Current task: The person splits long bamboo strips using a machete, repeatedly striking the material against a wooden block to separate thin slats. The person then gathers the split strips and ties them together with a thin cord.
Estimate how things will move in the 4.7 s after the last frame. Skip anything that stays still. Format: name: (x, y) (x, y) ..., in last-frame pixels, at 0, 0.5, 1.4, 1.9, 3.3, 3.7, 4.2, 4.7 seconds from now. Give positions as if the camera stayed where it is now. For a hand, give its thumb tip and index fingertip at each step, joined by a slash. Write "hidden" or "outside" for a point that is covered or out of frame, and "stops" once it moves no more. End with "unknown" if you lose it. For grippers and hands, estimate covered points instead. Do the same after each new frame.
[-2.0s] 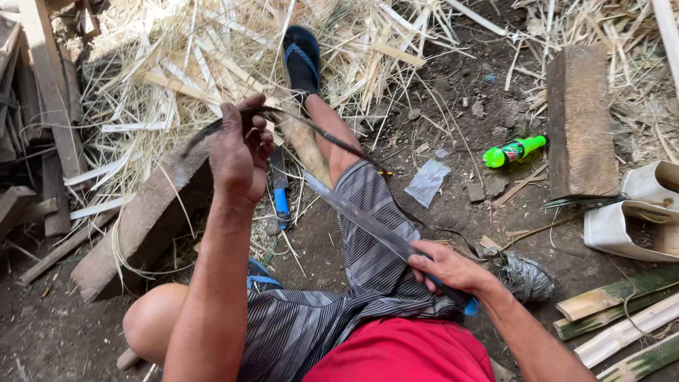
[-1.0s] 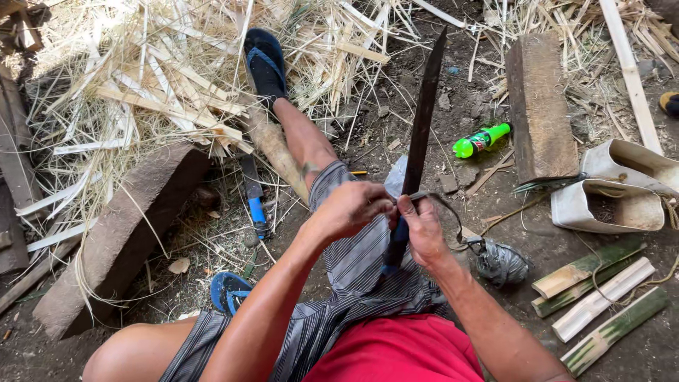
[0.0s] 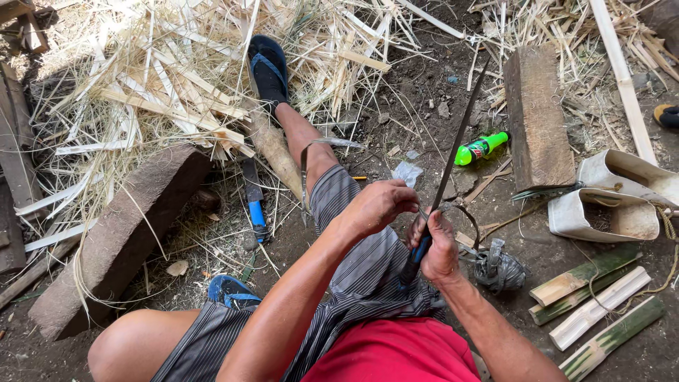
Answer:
machete with blue handle: (446, 178) (420, 205) (253, 171) (188, 201) stops
thin grey cord: (414, 210) (326, 120) outside (54, 189) (92, 195) (101, 194) (103, 182) (105, 181)
left hand: (416, 210)/(413, 203) (324, 139)/(328, 133) outside (54, 188)/(59, 192) (84, 200)/(86, 200) (96, 201)/(80, 203) (89, 196)/(63, 182) (103, 197)/(102, 191)
right hand: (438, 213)/(423, 230) (427, 173)/(411, 177) (244, 184)/(248, 187) (144, 164)/(146, 165) (101, 193)/(100, 191) (120, 190)/(118, 189) (122, 159)/(116, 156) (119, 160)/(116, 155)

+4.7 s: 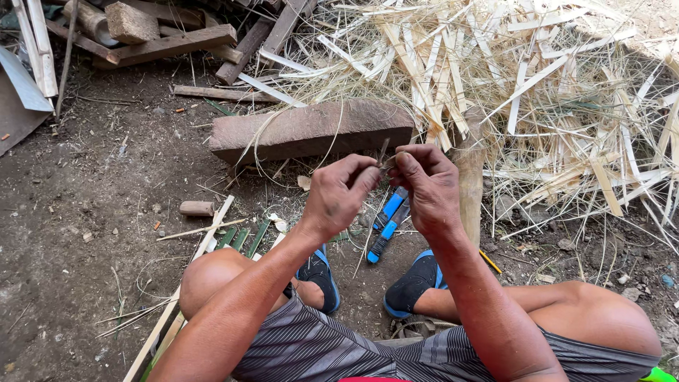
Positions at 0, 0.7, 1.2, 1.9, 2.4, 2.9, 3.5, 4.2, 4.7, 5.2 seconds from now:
thin grey cord: (383, 162) (251, 136) (414, 166) (411, 178) (415, 179) (342, 206) (252, 149) (248, 217) (256, 183) (262, 222)
thin grey cord: hidden hidden hidden hidden hidden (374, 237) (331, 271) hidden hidden hidden
bundle of long green bamboo strips: (168, 324) (168, 324) (168, 324) (168, 324) (168, 324) (168, 324) (168, 324) (168, 324) outside outside
left hand: (376, 175)/(375, 167) (204, 87)/(224, 85) (379, 193)/(387, 191) (381, 188)/(390, 210) (371, 231)/(374, 236) (336, 200)/(330, 194) (232, 106)/(244, 105) (238, 296)/(227, 276) (237, 283)/(238, 270) (245, 249)/(225, 218)
right hand: (406, 158)/(404, 151) (389, 203)/(395, 206) (444, 125)/(433, 146) (427, 148)/(414, 161) (447, 137)/(430, 156) (368, 244)/(373, 232) (254, 162)/(255, 171) (242, 209)/(243, 215) (249, 193)/(245, 208) (240, 198)/(230, 218)

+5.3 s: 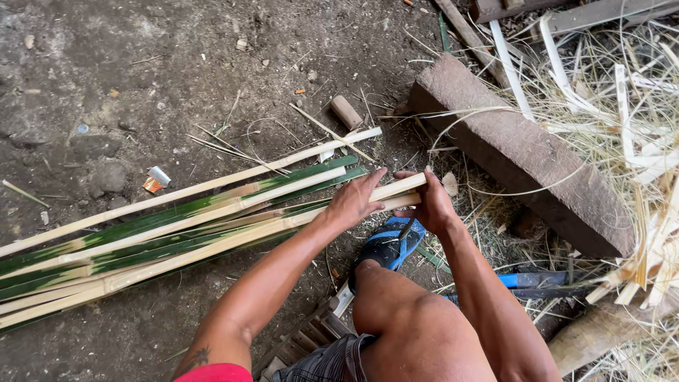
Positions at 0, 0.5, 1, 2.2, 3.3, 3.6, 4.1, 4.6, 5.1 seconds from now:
thin grey cord: (412, 221) (417, 215) (403, 199) (462, 237) (394, 178) (371, 165) (398, 206) (450, 176) (645, 183)
bundle of long green bamboo strips: (191, 249) (186, 249) (180, 251) (299, 233) (290, 253) (290, 253) (278, 247) (297, 245) (393, 235)
left hand: (385, 205)/(387, 165) (311, 246)/(321, 220) (356, 232)/(365, 212) (485, 226)/(479, 186) (290, 197)/(287, 168) (284, 189)/(294, 160) (314, 222)/(310, 196) (404, 227)/(387, 213) (483, 238)/(494, 201)
right hand: (426, 167)/(396, 173) (428, 157)/(407, 170) (414, 148)/(400, 159) (491, 207)/(477, 214) (393, 171)/(395, 177) (364, 167)/(376, 178) (383, 159)/(365, 163) (451, 174)/(437, 197) (650, 179)/(620, 205)

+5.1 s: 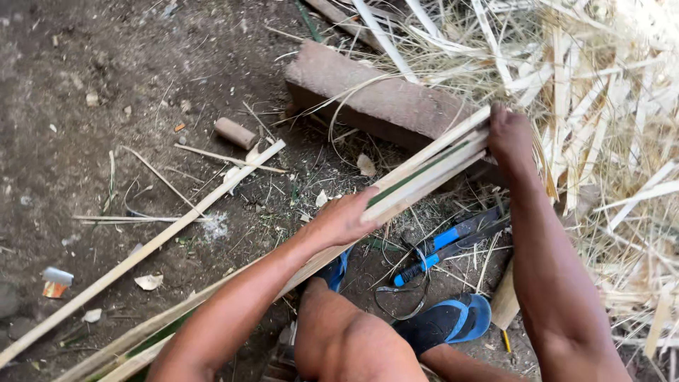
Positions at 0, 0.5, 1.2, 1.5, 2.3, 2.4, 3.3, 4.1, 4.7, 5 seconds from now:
thin grey cord: (499, 108) (514, 146) (339, 166) (268, 201) (403, 160) (437, 161) (371, 234) (362, 222) (361, 224) (354, 225)
bundle of long green bamboo strips: (292, 265) (329, 233) (234, 293) (234, 293) (234, 293) (234, 293) (305, 256) (308, 261) (317, 248) (314, 253)
left hand: (384, 222)/(382, 181) (395, 174)/(401, 145) (305, 184)/(304, 171) (230, 209)/(204, 189) (286, 181)/(273, 177) (323, 185)/(314, 186) (343, 196)/(347, 209) (353, 214)/(351, 210) (355, 195)/(361, 203) (338, 182)/(354, 193)
right hand: (500, 104)/(490, 134) (502, 145)/(481, 154) (338, 185)/(350, 189) (271, 210)/(283, 211) (395, 172)/(387, 178) (429, 172)/(415, 180) (360, 228)/(357, 225) (334, 178)/(345, 178) (360, 244)/(359, 244) (376, 251)/(380, 263)

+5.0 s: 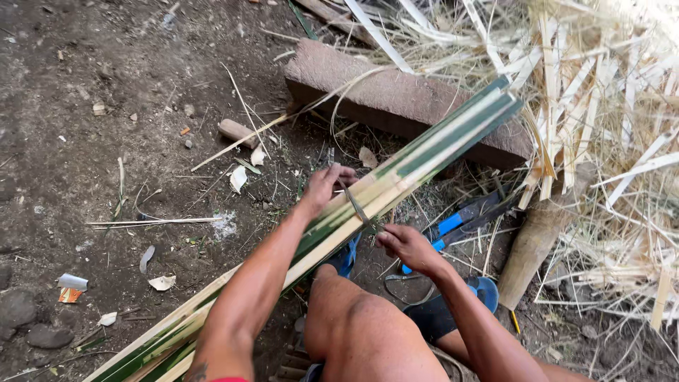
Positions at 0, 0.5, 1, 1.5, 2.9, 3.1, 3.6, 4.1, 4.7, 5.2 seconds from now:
thin grey cord: (358, 209) (364, 207) (370, 170) (367, 186) (373, 218) (373, 220) (356, 202) (362, 195) (372, 199) (365, 201)
bundle of long green bamboo strips: (318, 236) (299, 259) (292, 253) (300, 246) (318, 256) (325, 255) (319, 246) (309, 251) stops
left hand: (341, 167)/(357, 178) (349, 186)/(355, 207) (361, 199)/(361, 194) (357, 184)/(355, 184) (381, 207)/(376, 200) (379, 192)/(370, 194) (355, 171)/(353, 183) (353, 195)/(335, 161) (359, 197)/(365, 192) (362, 195)/(365, 200)
right hand: (380, 234)/(384, 246) (364, 172)/(367, 191) (365, 159)/(365, 158) (371, 176)/(375, 177) (392, 211)/(384, 228) (389, 226)/(388, 241) (365, 223)/(361, 217) (364, 203)/(374, 198) (376, 186)/(375, 188) (365, 203)/(375, 207)

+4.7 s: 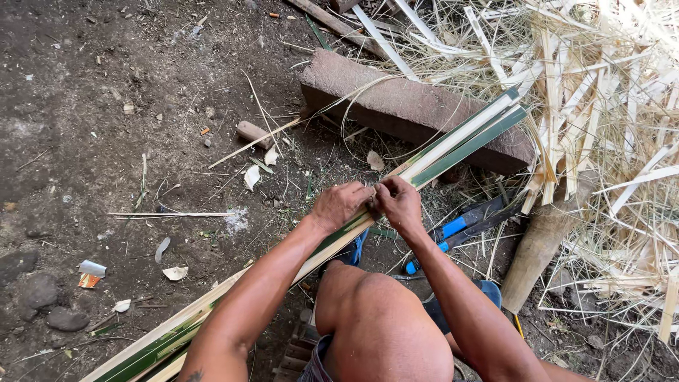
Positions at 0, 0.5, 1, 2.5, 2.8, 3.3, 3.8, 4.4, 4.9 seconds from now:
bundle of long green bamboo strips: (318, 246) (317, 243) (314, 247) (343, 204) (349, 198) (375, 192) (430, 149) stops
left hand: (363, 197)/(369, 192) (366, 196)/(369, 201) (349, 227)/(343, 190) (417, 173)/(402, 117) (337, 198)/(313, 160) (322, 266)/(303, 216) (390, 148)/(380, 133) (373, 204)/(370, 199) (376, 209)/(375, 207)
right hand: (380, 187)/(379, 189) (369, 202)/(378, 206) (376, 224)/(388, 230) (348, 249)/(337, 223) (355, 228)/(333, 220) (376, 197)/(353, 191) (471, 181)/(413, 176) (399, 159)/(398, 161) (404, 153)/(453, 151)

